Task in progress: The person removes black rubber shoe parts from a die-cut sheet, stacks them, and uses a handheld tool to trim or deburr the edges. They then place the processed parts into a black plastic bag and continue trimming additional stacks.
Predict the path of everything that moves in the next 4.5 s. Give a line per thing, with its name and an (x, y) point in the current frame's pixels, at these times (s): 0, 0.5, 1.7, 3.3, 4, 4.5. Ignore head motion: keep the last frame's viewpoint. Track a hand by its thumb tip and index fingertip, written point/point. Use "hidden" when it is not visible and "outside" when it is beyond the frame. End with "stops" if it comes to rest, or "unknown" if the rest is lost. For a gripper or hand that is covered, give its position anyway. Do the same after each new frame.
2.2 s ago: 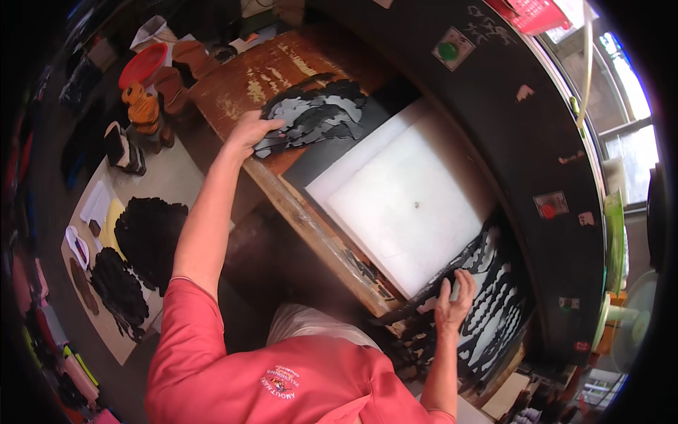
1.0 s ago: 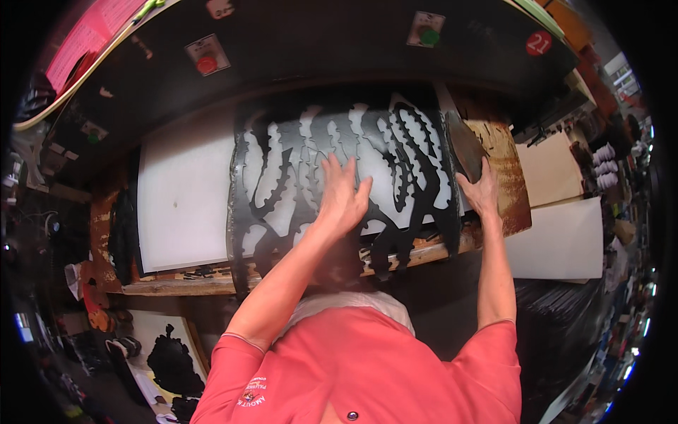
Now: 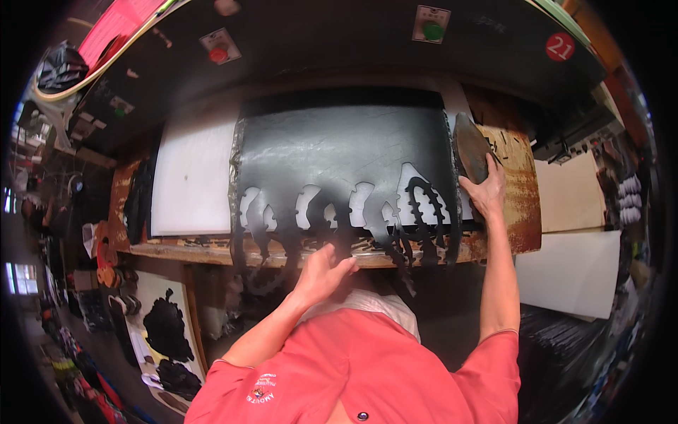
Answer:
sole-shaped metal cutting die: (471, 148) (472, 151) (304, 146) (297, 140) (289, 133) (298, 139)
left hand: (353, 258)/(339, 264) (246, 172)/(245, 163) (254, 167)/(250, 148) (255, 134)/(252, 118) (242, 121)/(247, 107) (240, 115)/(243, 103)
right hand: (463, 179)/(488, 153) (466, 187)/(487, 145) (309, 203)/(323, 140) (332, 125)/(342, 107) (322, 177)/(316, 134) (347, 178)/(356, 132)

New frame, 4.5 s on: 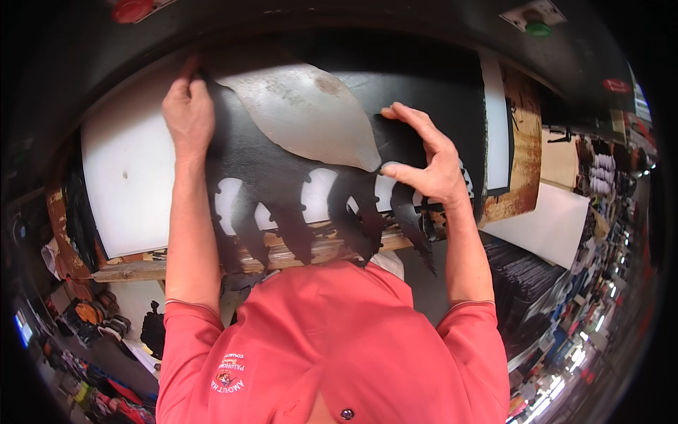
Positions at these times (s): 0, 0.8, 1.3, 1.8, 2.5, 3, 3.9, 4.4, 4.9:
sole-shaped metal cutting die: (302, 111) (307, 115) (307, 115) (307, 115) (307, 115) (289, 88) (327, 68) (403, 43) (458, 30)
left hand: (194, 74)/(194, 55) (293, 224)/(294, 228) (332, 195)/(321, 215) (365, 216)/(360, 227) (363, 240)/(350, 245) (265, 125)/(247, 99) (293, 126)/(286, 138) (283, 137)/(269, 132) (276, 127)/(255, 103)
right hand: (379, 170)/(389, 102) (462, 128)/(468, 121) (516, 164)/(512, 165) (459, 178)/(462, 182) (475, 181)/(475, 175) (317, 154)/(316, 87) (366, 132)/(348, 68) (438, 108)/(411, 49) (471, 111)/(472, 48)

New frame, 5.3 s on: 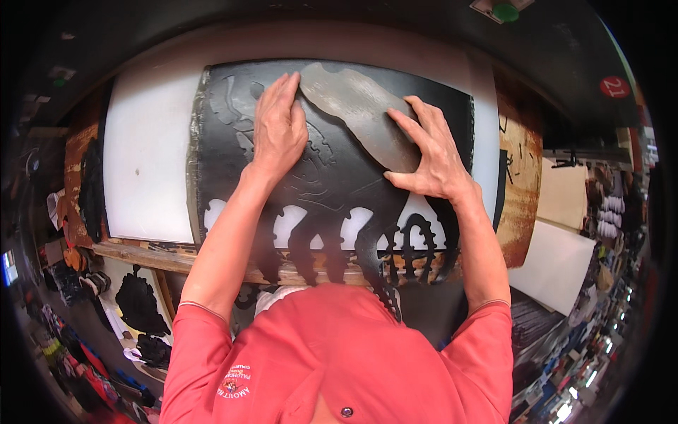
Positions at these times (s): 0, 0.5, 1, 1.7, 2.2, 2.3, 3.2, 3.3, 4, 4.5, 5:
sole-shaped metal cutting die: (358, 114) (377, 120) (384, 115) hidden hidden hidden (377, 121) (360, 109) (373, 111) (388, 98) (509, 131)
bunch of notched black rubber shoe parts: hidden hidden hidden hidden hidden hidden hidden hidden (335, 120) (340, 105) (360, 124)
left hand: (292, 101)/(294, 73) (289, 97)/(295, 72) (277, 197)/(285, 181) (339, 237)/(336, 238) (347, 235)/(339, 236) (347, 233)/(339, 234) (326, 252)/(321, 247) (310, 210)/(309, 203) (301, 132)/(287, 107) (378, 138)/(373, 150) (358, 135)/(354, 156)
right hand: (397, 171)/(395, 115) (419, 178)/(447, 134) (430, 177)/(466, 150) (497, 211)/(494, 219) (452, 219)/(457, 230) (451, 217)/(456, 228) (397, 162)/(418, 109) (389, 162)/(398, 102) (407, 164)/(396, 102) (416, 154)/(407, 91) (506, 163)/(512, 116)

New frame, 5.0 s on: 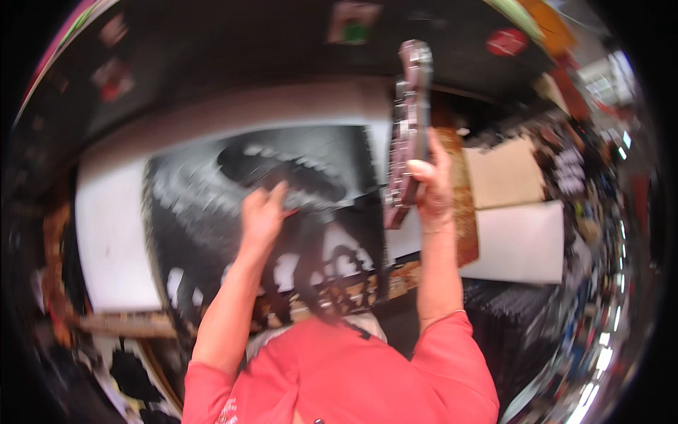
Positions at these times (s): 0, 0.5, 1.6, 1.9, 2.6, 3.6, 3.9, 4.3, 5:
sole-shaped metal cutting die: (409, 132) (462, 172) (452, 193) stops
bunch of notched black rubber shoe parts: (284, 173) (286, 167) (275, 162) (295, 172) (300, 175) (300, 175) (300, 175) (301, 181) (329, 150)
left hand: (283, 183)/(285, 203) (264, 178)/(269, 189) (252, 167)/(258, 166) (271, 175)/(278, 177) (278, 218)/(271, 198) (246, 221)/(235, 199) (273, 219)/(260, 196) (272, 220)/(258, 201) (313, 223)/(304, 209)
right hand: (412, 163)/(413, 119) (448, 193)/(469, 166) (394, 213)/(409, 181) (331, 228)/(335, 188) (397, 192)/(404, 165) (510, 128)/(521, 127) (519, 127)/(517, 123) (368, 215)/(361, 193) (373, 145)/(365, 139)

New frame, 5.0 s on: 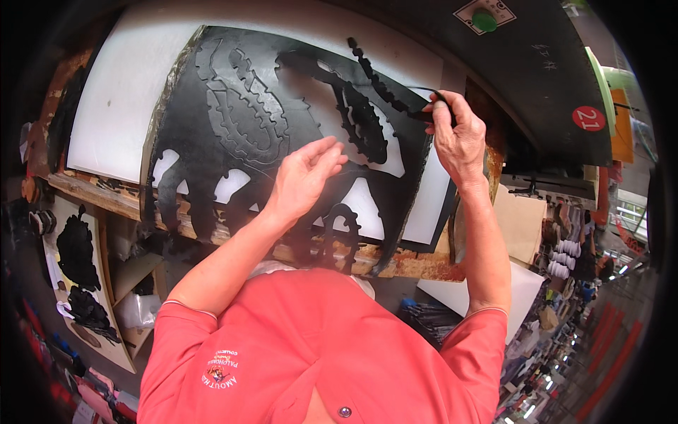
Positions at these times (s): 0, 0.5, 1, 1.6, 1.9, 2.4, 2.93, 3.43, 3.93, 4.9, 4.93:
black rubber sheet with cutouts: (286, 148) (286, 148) (286, 148) (294, 164) (260, 147) stops
bunch of notched black rubber shoe parts: (387, 95) (341, 111) (326, 93) (447, 89) (521, 142) (335, 116) (321, 104) (323, 102) (322, 101) (256, 116) (255, 115)
black rubber scrap piece: (362, 122) (331, 113) (314, 82) (292, 117) (276, 132) hidden hidden hidden hidden hidden hidden
left hand: (338, 152)/(332, 139) (349, 133)/(355, 131) (346, 127)/(359, 134) (286, 131)/(296, 136) (273, 126)/(290, 127) outside outside/(276, 423) outside (106, 396)/(179, 355) (233, 183)/(252, 178) (235, 184)/(254, 177)
right hand: (431, 111)/(425, 103) (383, 152)/(380, 132) (371, 141)/(374, 130) (493, 114)/(489, 111) (530, 156)/(526, 160) (386, 136)/(386, 133) (339, 149)/(337, 146) (338, 146)/(338, 146) (334, 146)/(336, 145) (282, 154)/(273, 145) (282, 154)/(273, 145)

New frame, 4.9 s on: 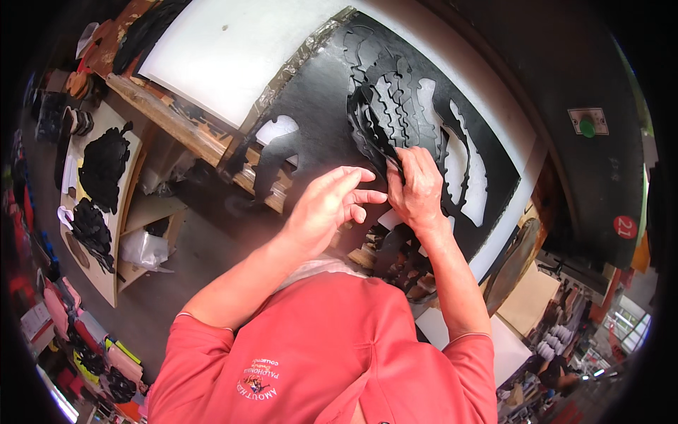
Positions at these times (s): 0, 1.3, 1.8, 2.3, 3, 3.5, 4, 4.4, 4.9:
bunch of notched black rubber shoe parts: (383, 117) (397, 112) (408, 99) (392, 110) (537, 133) (442, 133) (389, 132) (302, 76) outside
left hand: (353, 173)/(368, 174) (398, 154)/(392, 140) (383, 144)/(384, 149) (378, 143)/(386, 148) (319, 133)/(317, 136) (442, 220)/(474, 159) (387, 174)/(387, 97) (280, 91)/(266, 58) (103, 24)/(118, 10)
right hand: (396, 164)/(396, 153) (414, 144)/(405, 147) (423, 138)/(420, 142) (387, 157)/(397, 147) (555, 166)/(548, 164) (469, 181)/(462, 194) (391, 135)/(399, 144) (367, 106)/(363, 101) (401, 129)/(398, 122)

